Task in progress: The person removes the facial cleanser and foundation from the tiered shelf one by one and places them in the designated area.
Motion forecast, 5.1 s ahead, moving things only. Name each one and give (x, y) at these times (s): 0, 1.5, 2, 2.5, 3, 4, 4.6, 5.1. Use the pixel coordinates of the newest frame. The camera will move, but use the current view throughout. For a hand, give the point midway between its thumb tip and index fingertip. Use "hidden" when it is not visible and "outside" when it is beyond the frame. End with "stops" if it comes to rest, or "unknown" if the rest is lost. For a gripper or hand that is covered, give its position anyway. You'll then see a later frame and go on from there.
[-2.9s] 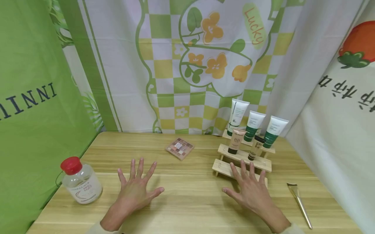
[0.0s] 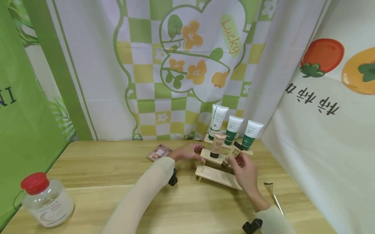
slim beige foundation tube with black ends: (232, 155) (173, 214) stops
pink BB cream tube: (217, 146) (217, 146) (217, 146) (218, 146) (218, 145) (190, 211) stops
right hand: (229, 158) (177, 206) (212, 160) (221, 146) (219, 148) (194, 210) (191, 209) (193, 206)

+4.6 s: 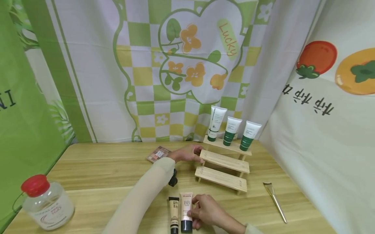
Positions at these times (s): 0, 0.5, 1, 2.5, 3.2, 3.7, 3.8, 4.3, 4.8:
white and green cleanser tube: (250, 136) (250, 136) (250, 136) (206, 202) (202, 207) stops
right hand: (191, 209) (193, 207) (249, 146) (208, 200) (205, 202) (226, 156) (233, 145) (230, 133) (233, 137)

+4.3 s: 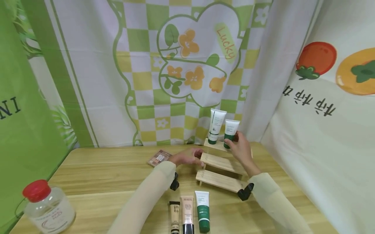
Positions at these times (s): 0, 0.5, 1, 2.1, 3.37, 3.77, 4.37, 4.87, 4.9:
white and green cleanser tube: (230, 134) (234, 136) (225, 198) (219, 209) stops
right hand: (231, 135) (233, 139) (227, 198) (222, 211) (223, 205) unknown

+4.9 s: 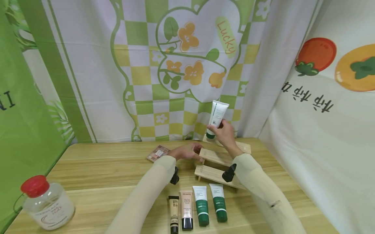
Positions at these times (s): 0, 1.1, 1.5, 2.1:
large white cleanser tube with green cap: (216, 119) (243, 193) (242, 214) (240, 215)
right hand: (213, 125) (242, 195) (245, 220) (244, 221)

